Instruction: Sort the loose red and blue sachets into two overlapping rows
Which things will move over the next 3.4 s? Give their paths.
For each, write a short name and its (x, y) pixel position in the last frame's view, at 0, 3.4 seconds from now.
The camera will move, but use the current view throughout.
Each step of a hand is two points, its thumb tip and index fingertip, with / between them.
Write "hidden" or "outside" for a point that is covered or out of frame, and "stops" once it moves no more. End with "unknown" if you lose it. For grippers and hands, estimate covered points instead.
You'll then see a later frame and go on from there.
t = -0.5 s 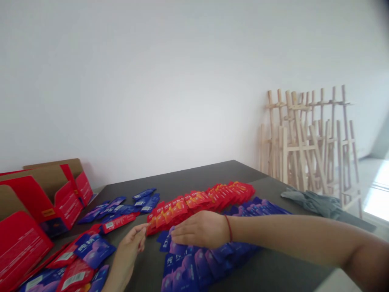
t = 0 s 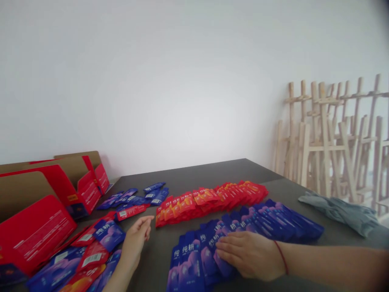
blue sachet: (109, 234) (166, 229)

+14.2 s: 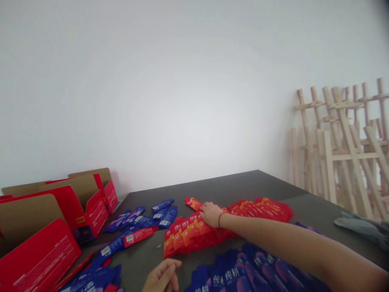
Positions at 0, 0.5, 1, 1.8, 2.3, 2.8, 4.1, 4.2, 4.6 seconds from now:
red sachet: (194, 204) (189, 202) (170, 211) (170, 277) (169, 272) (174, 268) hidden hidden hidden
right hand: (200, 213)/(201, 212) (186, 206)/(187, 203) (174, 212)/(176, 214) (174, 291)/outside unknown

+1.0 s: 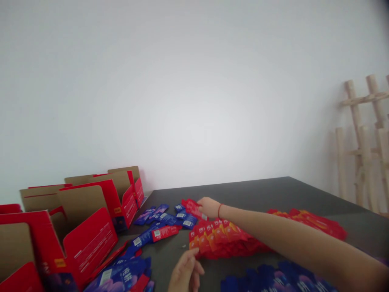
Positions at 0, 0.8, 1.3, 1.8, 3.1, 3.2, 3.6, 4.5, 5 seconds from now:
red sachet: (194, 209) (199, 276) (198, 272) (202, 269) hidden hidden hidden hidden hidden
blue sachet: hidden hidden hidden hidden outside outside (104, 286) (199, 291) (214, 285)
right hand: (197, 212)/(199, 213) outside unknown

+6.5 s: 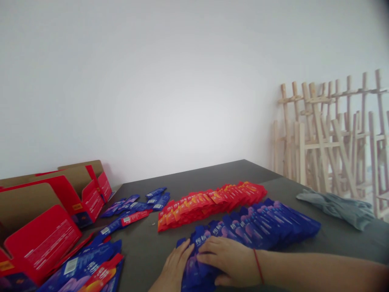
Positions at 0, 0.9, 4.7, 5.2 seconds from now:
blue sachet: (199, 255) (205, 253) (202, 248) (202, 248)
left hand: outside/(193, 247) (199, 285)/(198, 245) unknown
right hand: outside/(196, 262) (214, 273)/(203, 239) unknown

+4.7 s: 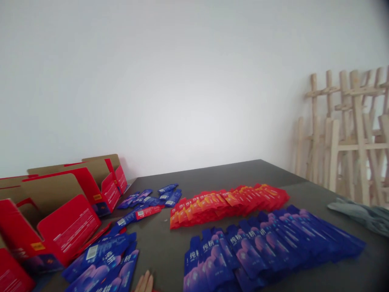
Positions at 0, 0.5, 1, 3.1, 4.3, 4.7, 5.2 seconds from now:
red sachet: (149, 212) (149, 212) (149, 212) (162, 249) (192, 244) (186, 244) (182, 227)

